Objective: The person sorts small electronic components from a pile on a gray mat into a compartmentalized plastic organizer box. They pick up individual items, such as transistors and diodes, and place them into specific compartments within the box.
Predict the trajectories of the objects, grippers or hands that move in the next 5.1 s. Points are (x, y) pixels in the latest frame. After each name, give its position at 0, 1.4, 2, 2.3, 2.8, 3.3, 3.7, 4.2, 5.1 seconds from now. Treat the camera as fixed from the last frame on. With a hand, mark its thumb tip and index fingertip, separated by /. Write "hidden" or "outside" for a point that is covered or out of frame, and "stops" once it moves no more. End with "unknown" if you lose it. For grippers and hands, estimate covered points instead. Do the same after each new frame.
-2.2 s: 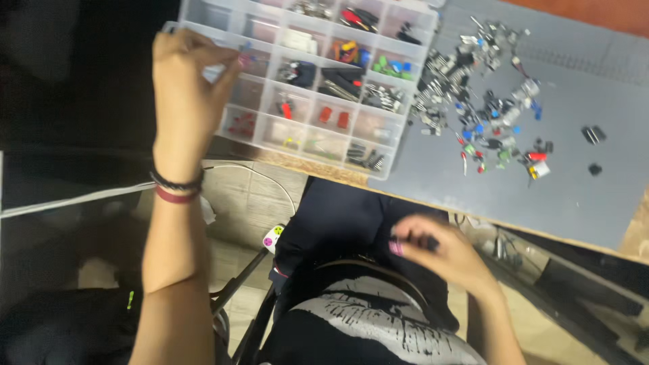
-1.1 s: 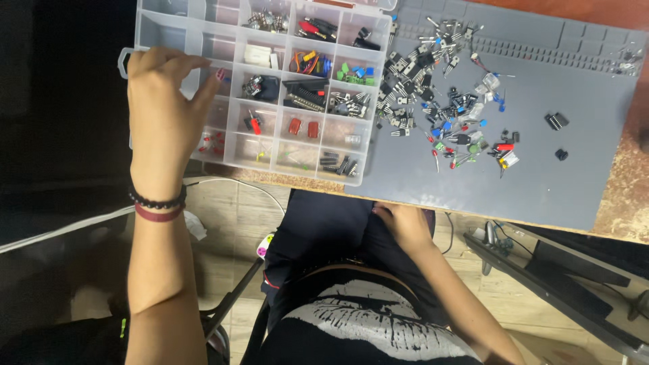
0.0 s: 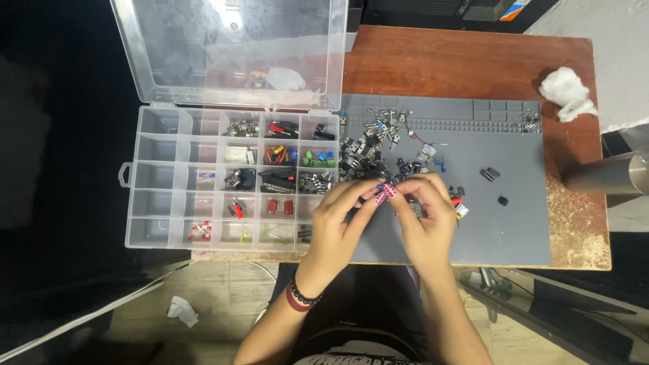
blue LED with wire legs: (382, 188) (361, 186) (360, 189) (374, 190) (378, 201) (375, 205) (383, 200) (384, 204) (392, 209)
left hand: (376, 200)/(380, 180) (365, 190)/(360, 179) (373, 210)/(353, 176) (379, 206)/(377, 196) (372, 211)/(377, 204) (372, 214)/(378, 212) (377, 211)/(378, 199) (374, 211)/(383, 215) (386, 214)/(386, 207)
right hand: (392, 188)/(394, 190) (386, 190)/(380, 201) (363, 196)/(366, 192) (377, 186)/(376, 188) (384, 188)/(374, 195) (382, 201)/(379, 192) (387, 196)/(388, 196) (389, 202)/(384, 207) (397, 205)/(392, 217)

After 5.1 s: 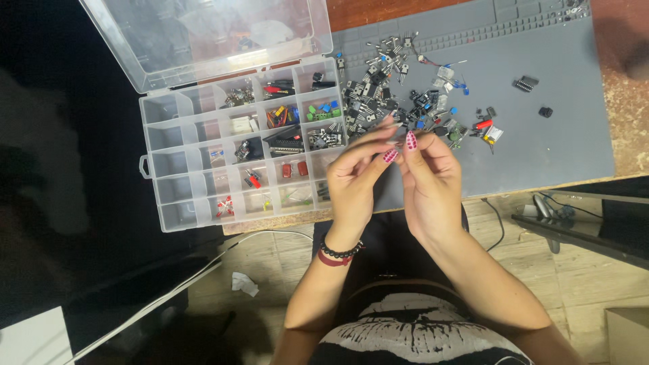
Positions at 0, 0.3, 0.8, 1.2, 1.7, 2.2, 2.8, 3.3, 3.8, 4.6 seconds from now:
blue LED with wire legs: (402, 145) (399, 149) (393, 149) (400, 151) (401, 152) (402, 152) (407, 151) (415, 152) stops
left hand: (396, 151)/(394, 143) (393, 153)/(393, 150) (380, 155)/(385, 137) (391, 153)/(397, 147) (394, 154)/(399, 137) (401, 157)/(401, 145) (401, 160)/(403, 149) (407, 166)/(405, 141) (402, 151)/(404, 149) (399, 156)/(405, 147)
right hand: (407, 139)/(405, 154) (408, 142)/(402, 158) (408, 144)/(405, 155) (412, 146)/(405, 156) (416, 146)/(413, 156) (410, 153)/(407, 163) (412, 151)/(411, 164) (430, 144)/(433, 149) (418, 145)/(426, 149) (428, 140)/(431, 143)

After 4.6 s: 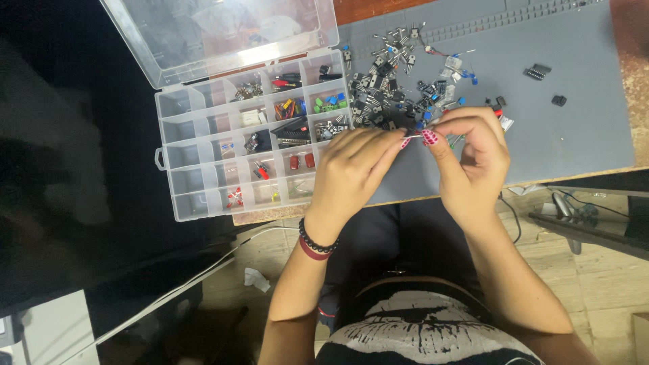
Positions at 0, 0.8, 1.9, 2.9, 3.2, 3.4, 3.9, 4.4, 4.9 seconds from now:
blue LED with wire legs: (417, 136) (414, 141) (422, 126) (393, 134) (393, 136) (391, 140) (398, 136) (404, 141) (414, 143)
left hand: (401, 145)/(406, 135) (400, 147)/(403, 145) (402, 141)/(415, 118) (385, 135)/(390, 132) (382, 137)/(389, 136) (381, 137)/(391, 146) (388, 142)/(396, 138) (390, 147)/(396, 142) (405, 159)/(401, 152)
right hand: (430, 128)/(434, 131) (429, 132)/(431, 135) (414, 143)/(440, 104) (400, 140)/(401, 137) (401, 139)/(399, 140) (400, 145)/(393, 147) (407, 138)/(397, 149) (413, 137)/(402, 145) (423, 135)/(412, 136)

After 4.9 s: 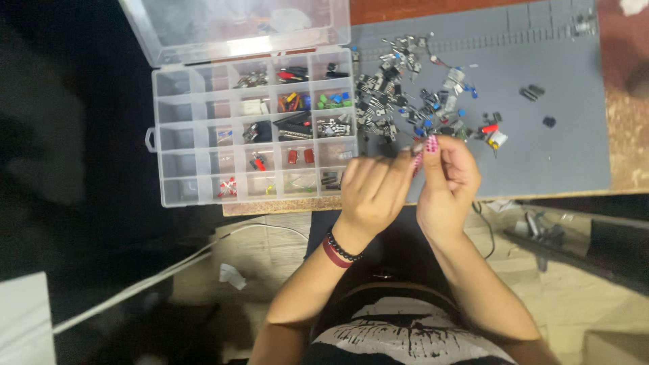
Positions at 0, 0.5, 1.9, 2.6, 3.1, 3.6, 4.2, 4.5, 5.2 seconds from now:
blue LED with wire legs: (423, 147) (327, 162) (217, 140) stops
small LED with long bent legs: (475, 93) (475, 93) (475, 93) (464, 97) (467, 99) (474, 109) (482, 110) (476, 112) (469, 122)
left hand: (414, 161)/(410, 155) (322, 167)/(322, 157) (294, 147)/(293, 143) (402, 157)/(406, 153) (390, 155)/(394, 151) (394, 157)/(397, 153) (407, 155)/(408, 151) (430, 139)/(429, 131) (473, 102)/(474, 105)
right hand: (430, 141)/(418, 141) (416, 149)/(418, 140) (492, 116)/(498, 102) (471, 104)/(479, 102) (476, 109)/(479, 108) (479, 118)/(475, 122) (486, 119)/(484, 123) (483, 119)/(479, 121) (484, 130)/(474, 142)

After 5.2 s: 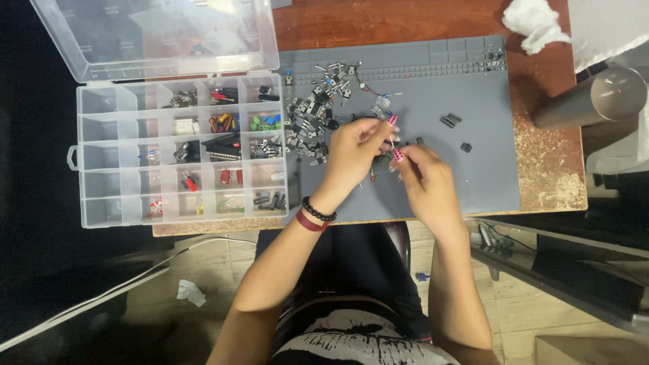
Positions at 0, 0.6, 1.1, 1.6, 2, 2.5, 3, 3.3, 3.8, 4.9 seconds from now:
small LED with long bent legs: (393, 144) (391, 147) (405, 125) (364, 147) (340, 167) (323, 180) (335, 165) (333, 165) (331, 170) (336, 173)
left hand: (392, 127)/(395, 129) (389, 151)/(390, 141) (364, 136)/(368, 126) (351, 155)/(359, 151) (332, 179)/(337, 178) (317, 185)/(316, 203) (309, 178)/(320, 157) (323, 174)/(328, 159) (329, 179)/(324, 170) (326, 190)/(324, 177)
right hand: (400, 154)/(393, 165) (392, 155)/(381, 171) (412, 137)/(410, 143) (374, 149)/(365, 172) (348, 174)/(349, 181) (336, 180)/(327, 198) (350, 167)/(341, 174) (342, 172)/(331, 175) (339, 178)/(331, 185) (346, 181)/(330, 186)

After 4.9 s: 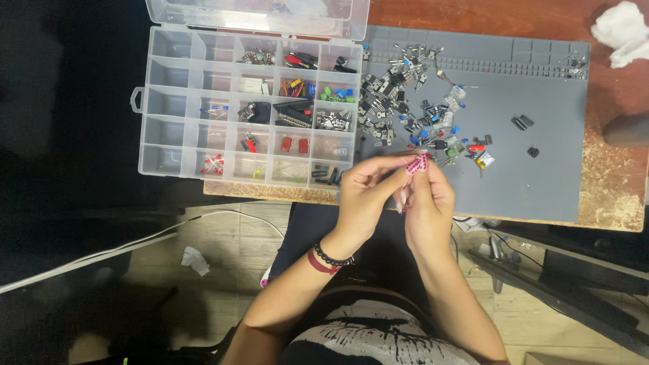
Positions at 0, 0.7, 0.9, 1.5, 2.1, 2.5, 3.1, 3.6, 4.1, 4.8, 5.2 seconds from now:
small LED with long bent legs: (422, 155) (416, 162) (409, 163) (406, 169) (407, 170) (406, 165) (405, 164) (406, 163) (404, 168) (405, 168) (414, 170)
left hand: (411, 171)/(408, 158) (407, 172)/(405, 167) (403, 171)/(401, 177) (400, 162)/(410, 163) (404, 170)/(409, 167) (405, 171)/(407, 157) (406, 171)/(403, 163) (404, 170)/(403, 166) (399, 174)/(405, 167) (397, 169)/(409, 164) (410, 175)/(409, 166)
right hand: (423, 166)/(402, 169) (423, 171)/(403, 169) (416, 172)/(399, 176) (424, 170)/(405, 180) (418, 167)/(400, 175) (420, 166)/(399, 168) (405, 168)/(388, 183) (410, 172)/(393, 188) (404, 166)/(398, 192) (404, 168)/(409, 190) (401, 167)/(415, 189)

